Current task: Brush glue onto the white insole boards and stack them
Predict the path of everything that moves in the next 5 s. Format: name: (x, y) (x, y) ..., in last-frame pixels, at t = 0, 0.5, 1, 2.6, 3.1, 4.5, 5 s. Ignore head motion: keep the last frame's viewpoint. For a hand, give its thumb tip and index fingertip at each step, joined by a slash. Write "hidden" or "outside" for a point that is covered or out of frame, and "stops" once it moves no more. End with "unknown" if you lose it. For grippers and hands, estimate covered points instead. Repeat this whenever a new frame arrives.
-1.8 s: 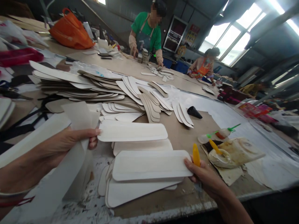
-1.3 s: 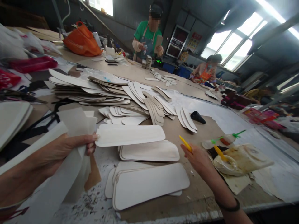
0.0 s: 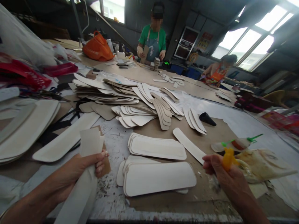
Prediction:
yellow-handled glue brush: (225, 164) (156, 179) (179, 183) (176, 184) (212, 191) (153, 195) (127, 205)
bundle of thin white strips: (101, 172) (109, 183) (111, 181) (109, 185) (109, 184) (105, 189) (103, 191)
right hand: (211, 155)/(203, 162) (148, 168)/(145, 177) (160, 174)/(164, 176) (165, 177)/(164, 178) (197, 178)/(195, 175) (144, 196)/(141, 192) (116, 211)/(121, 214)

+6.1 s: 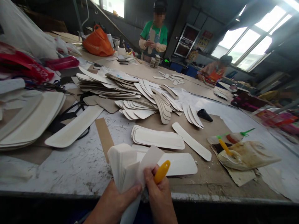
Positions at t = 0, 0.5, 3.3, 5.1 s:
yellow-handled glue brush: (159, 175) (163, 161) (214, 172) (203, 173)
bundle of thin white strips: (126, 177) (117, 159) (128, 150) hidden
wide white insole board: (169, 164) (169, 164) (167, 166) (148, 170)
thin translucent white strip: (149, 163) (158, 176) (164, 166) (147, 171)
left hand: (143, 181)/(140, 173) (137, 164)/(132, 164) (142, 162)/(130, 169) unknown
right hand: (146, 166)/(145, 173) (160, 173)/(165, 177) (199, 167)/(201, 173) (189, 164)/(188, 176)

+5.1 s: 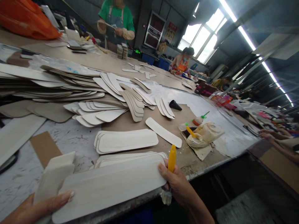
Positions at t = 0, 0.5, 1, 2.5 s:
yellow-handled glue brush: (171, 167) (168, 133) (163, 135) (128, 193)
bundle of thin white strips: hidden hidden (53, 178) outside
wide white insole board: (114, 185) (132, 142) (134, 142) (134, 142)
thin translucent white strip: (114, 185) (132, 142) (134, 142) (134, 142)
right hand: (158, 163)/(158, 174) (158, 134)/(161, 143) (162, 136)/(162, 141) (108, 195)/(114, 210)

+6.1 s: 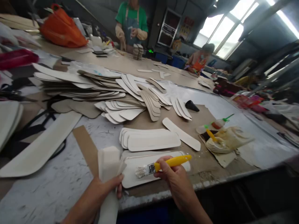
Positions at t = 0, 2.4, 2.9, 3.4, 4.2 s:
yellow-handled glue brush: (163, 165) hidden hidden hidden (131, 163)
bundle of thin white strips: (110, 175) hidden hidden (82, 201) (105, 178)

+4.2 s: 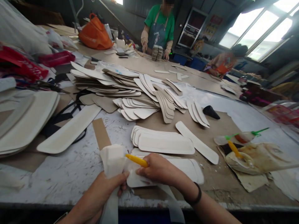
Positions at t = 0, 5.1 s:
yellow-handled glue brush: (139, 162) (215, 198)
wide white insole board: (166, 171) (158, 181)
thin translucent white strip: (166, 192) (159, 181)
right hand: (138, 173)/(142, 175) (201, 185)/(203, 202)

